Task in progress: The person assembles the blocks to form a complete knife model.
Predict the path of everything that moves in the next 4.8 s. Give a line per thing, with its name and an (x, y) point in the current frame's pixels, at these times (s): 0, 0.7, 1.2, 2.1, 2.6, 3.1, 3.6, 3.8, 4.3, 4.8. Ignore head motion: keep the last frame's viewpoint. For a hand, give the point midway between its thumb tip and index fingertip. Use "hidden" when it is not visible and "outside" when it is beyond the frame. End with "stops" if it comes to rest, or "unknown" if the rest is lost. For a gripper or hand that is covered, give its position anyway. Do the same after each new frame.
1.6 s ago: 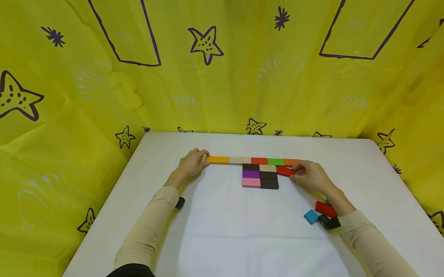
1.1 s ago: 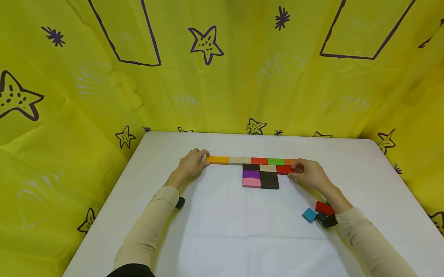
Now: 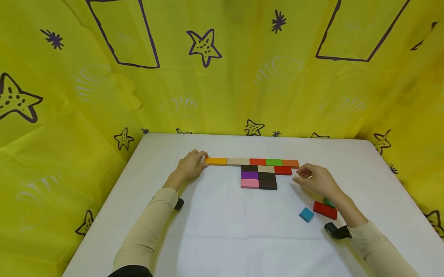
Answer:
red rectangular block: (325, 210) (325, 210) (325, 210) (325, 209) (322, 208) (314, 201) (304, 191) (300, 188) (292, 184) (287, 179)
right hand: (299, 177) (309, 191) (324, 200) (335, 214) (332, 216) (323, 207) (313, 197) (309, 194) (301, 188) (297, 183)

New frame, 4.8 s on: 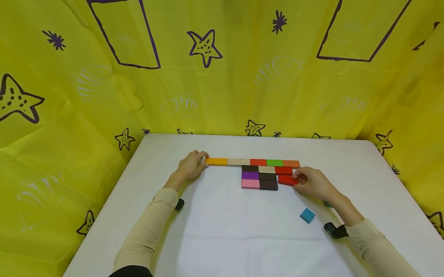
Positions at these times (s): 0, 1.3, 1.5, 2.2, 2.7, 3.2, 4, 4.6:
small blue square block: (328, 204) (328, 204) (328, 204) (328, 204) (330, 201) (330, 200) (317, 190) (303, 179)
right hand: (298, 184) (297, 180) (303, 182) (324, 191) (333, 200) (335, 203) (322, 193) (308, 181)

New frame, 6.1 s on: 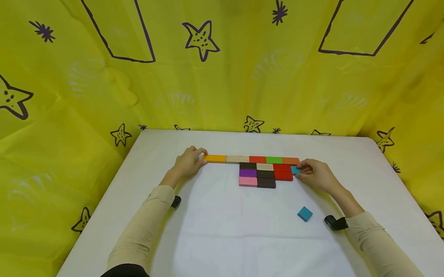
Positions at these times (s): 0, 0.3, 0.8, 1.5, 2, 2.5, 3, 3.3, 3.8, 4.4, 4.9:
small blue square block: (305, 214) (305, 214) (305, 214) (305, 214) (305, 214) (305, 213) (305, 208) (303, 203) (291, 191) (282, 187) (280, 185)
right hand: (301, 173) (302, 172) (304, 173) (306, 190) (310, 206) (309, 214) (311, 212) (310, 206) (298, 195) (289, 190) (287, 187)

